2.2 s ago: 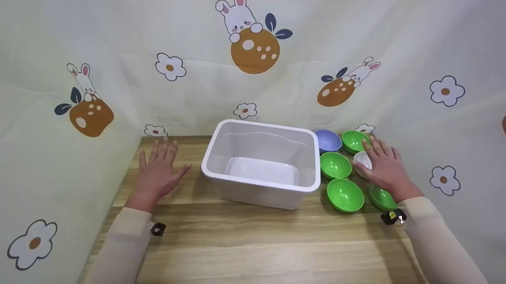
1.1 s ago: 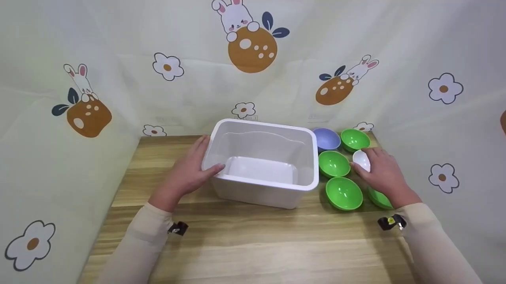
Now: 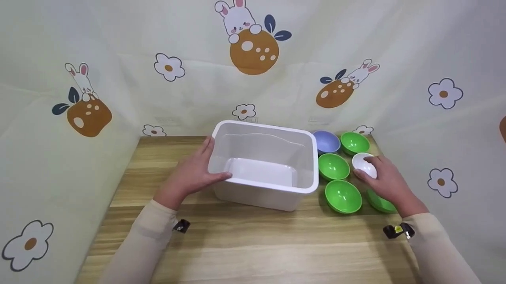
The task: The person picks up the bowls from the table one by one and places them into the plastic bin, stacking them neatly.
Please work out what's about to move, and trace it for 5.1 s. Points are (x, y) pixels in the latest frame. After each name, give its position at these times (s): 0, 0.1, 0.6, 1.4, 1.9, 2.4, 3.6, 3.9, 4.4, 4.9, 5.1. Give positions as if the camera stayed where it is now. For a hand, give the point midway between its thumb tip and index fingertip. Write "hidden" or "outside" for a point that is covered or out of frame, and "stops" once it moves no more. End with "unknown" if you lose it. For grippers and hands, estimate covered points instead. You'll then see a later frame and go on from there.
green plastic bowl: (381, 200) (381, 200) (381, 200) (381, 200) (382, 194) (382, 193) (364, 161) (350, 153) (329, 145) (311, 140) (304, 139)
right hand: (357, 168) (360, 170) (376, 182) (383, 196) (382, 197) (382, 195) (366, 162) (353, 155) (329, 148) (309, 144) (302, 142)

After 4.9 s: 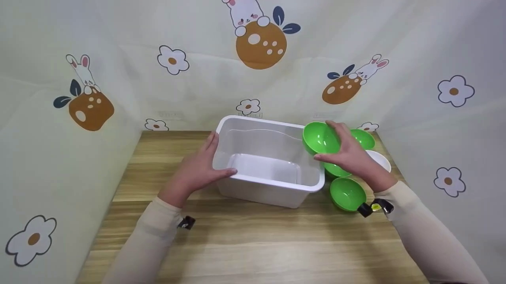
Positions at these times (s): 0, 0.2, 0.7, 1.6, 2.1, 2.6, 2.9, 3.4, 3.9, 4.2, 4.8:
green plastic bowl: (322, 138) (314, 136) (293, 133) (264, 127) (251, 136) (245, 145) (242, 148) (241, 158) stops
right hand: (316, 141) (308, 139) (288, 137) (261, 133) (250, 139) (244, 148) (241, 154) (241, 161) stops

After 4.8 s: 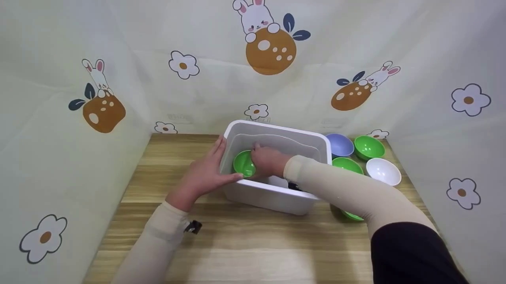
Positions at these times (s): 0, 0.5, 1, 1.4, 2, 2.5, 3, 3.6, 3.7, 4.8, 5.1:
green plastic bowl: (352, 213) (352, 213) (352, 213) (352, 213) (352, 213) (352, 213) (352, 213) (352, 213) (352, 213) (358, 199) (357, 200)
right hand: (249, 170) (249, 170) (257, 165) (269, 151) (318, 153) (345, 169) (355, 186) (354, 191) (355, 192) (354, 204) (352, 204)

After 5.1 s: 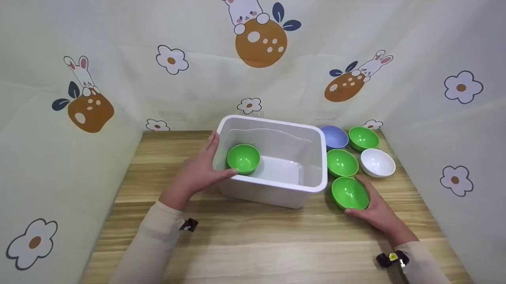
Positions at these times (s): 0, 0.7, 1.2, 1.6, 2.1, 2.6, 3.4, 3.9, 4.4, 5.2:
green plastic bowl: (350, 194) (349, 193) (351, 193) (356, 181) (357, 160) (343, 146) (317, 135) (299, 132) (288, 131) (268, 133)
right hand: (348, 195) (346, 194) (347, 193) (354, 181) (355, 161) (341, 148) (314, 137) (296, 134) (285, 133) (265, 135)

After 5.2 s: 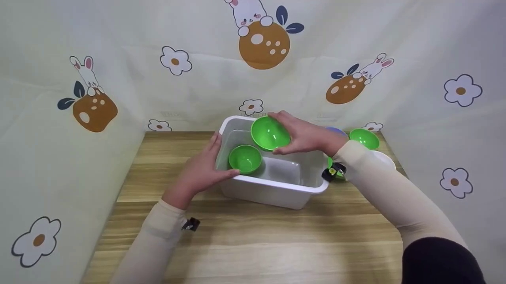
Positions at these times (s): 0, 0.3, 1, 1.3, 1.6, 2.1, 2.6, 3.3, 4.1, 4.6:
green plastic bowl: (270, 133) (263, 136) (252, 141) (249, 145) (246, 150) (243, 153) (242, 155) stops
right hand: (267, 136) (259, 138) (249, 144) (246, 147) (244, 152) (241, 154) (241, 156) (241, 160) (241, 160) (245, 152)

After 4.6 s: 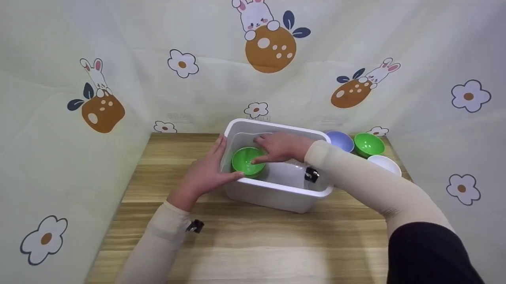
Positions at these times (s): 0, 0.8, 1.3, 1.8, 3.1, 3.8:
right hand: (250, 155) (276, 145) (302, 141) (330, 143) (383, 156) (385, 166)

